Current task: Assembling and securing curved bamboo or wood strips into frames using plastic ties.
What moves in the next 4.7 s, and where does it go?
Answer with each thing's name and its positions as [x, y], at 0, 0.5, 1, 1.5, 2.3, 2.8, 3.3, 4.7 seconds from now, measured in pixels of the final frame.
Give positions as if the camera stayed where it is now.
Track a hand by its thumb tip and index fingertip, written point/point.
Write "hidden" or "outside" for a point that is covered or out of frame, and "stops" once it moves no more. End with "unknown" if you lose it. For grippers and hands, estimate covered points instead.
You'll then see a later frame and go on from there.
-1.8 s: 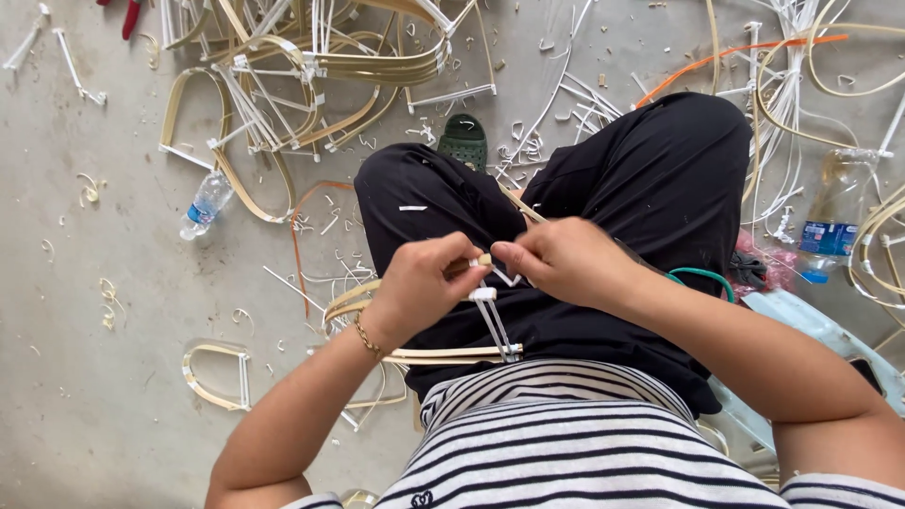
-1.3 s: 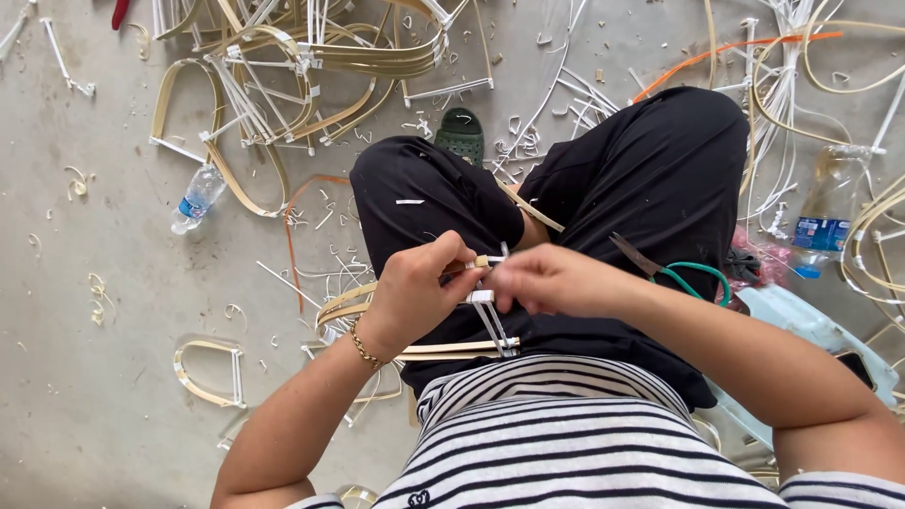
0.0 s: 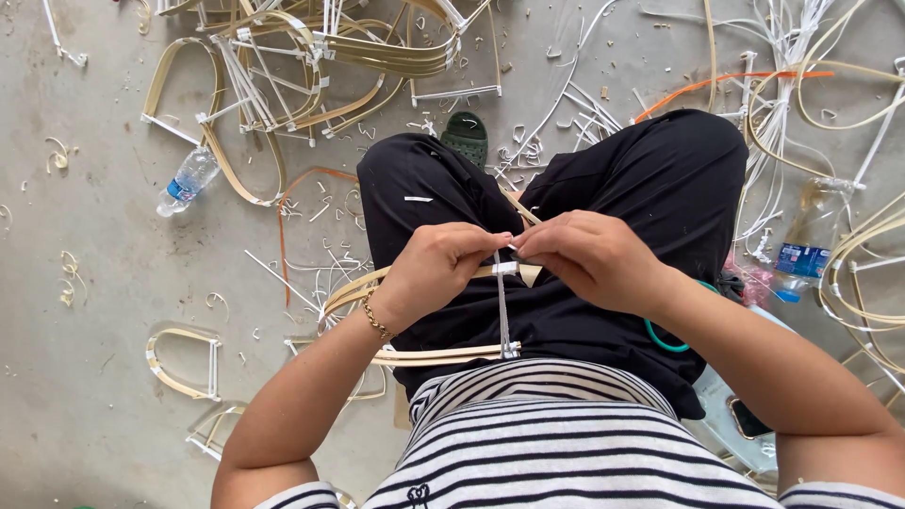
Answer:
left hand: [492, 252]/[506, 237] [492, 252]/[494, 240] [503, 263]/[503, 252] [504, 272]/[510, 257] [510, 269]/[500, 245] [500, 253]/[502, 247] [515, 265]/[508, 254] [495, 264]/[505, 251]
right hand: [533, 264]/[525, 252] [527, 274]/[523, 267] [519, 254]/[493, 253] [531, 279]/[514, 288] [523, 234]/[528, 230] [524, 269]/[522, 254] [527, 268]/[529, 259] [520, 265]/[503, 248]

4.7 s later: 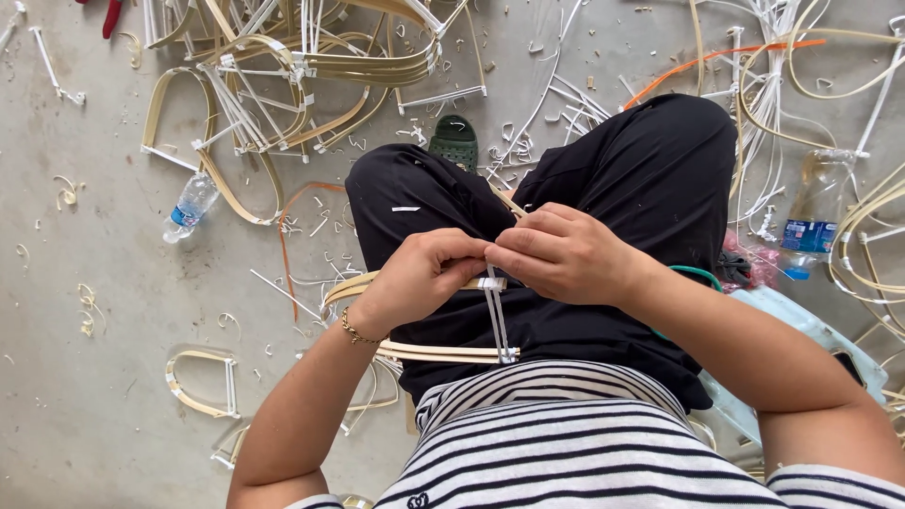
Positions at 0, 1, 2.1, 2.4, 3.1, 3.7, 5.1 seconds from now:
curved bamboo frame with white crossbars: [431, 328] [433, 330] [403, 318] [428, 315] [550, 211] [605, 222] [388, 236]
green-handled scissors: [689, 274] [689, 274] [571, 231] [612, 246] [620, 269] [625, 285] [625, 285]
left hand: [482, 266]/[491, 252] [483, 267]/[497, 255] [479, 212]/[500, 208] [479, 207]/[502, 186] [396, 160]/[371, 120] [436, 239]/[427, 193] [380, 268]/[367, 273]
right hand: [506, 266]/[486, 251] [501, 262]/[503, 265] [542, 249]/[558, 193] [585, 248]/[599, 201] [585, 262]/[582, 220] [603, 216]/[603, 189] [414, 246]/[426, 238]

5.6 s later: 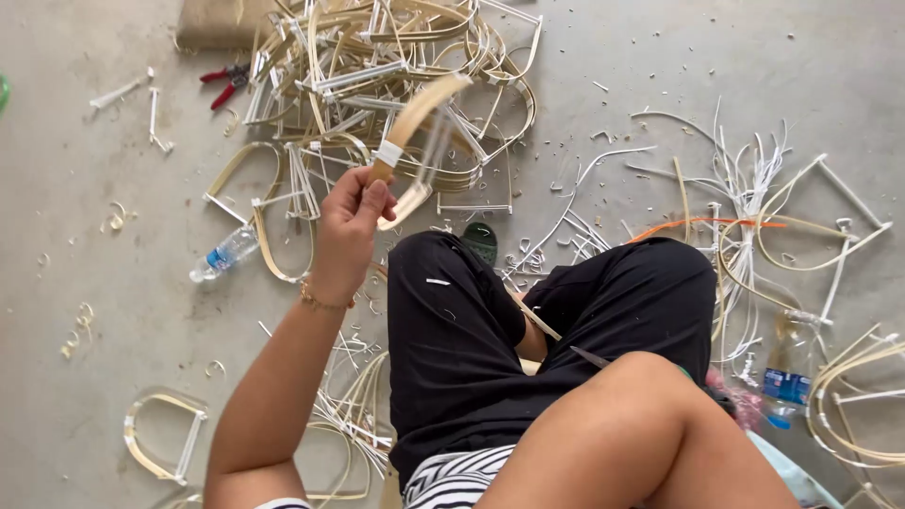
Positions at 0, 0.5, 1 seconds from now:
curved bamboo frame with white crossbars: [413, 141] [370, 129] hidden
left hand: [384, 189]/[395, 188] [343, 127]/[311, 106] [332, 424]/[325, 423]

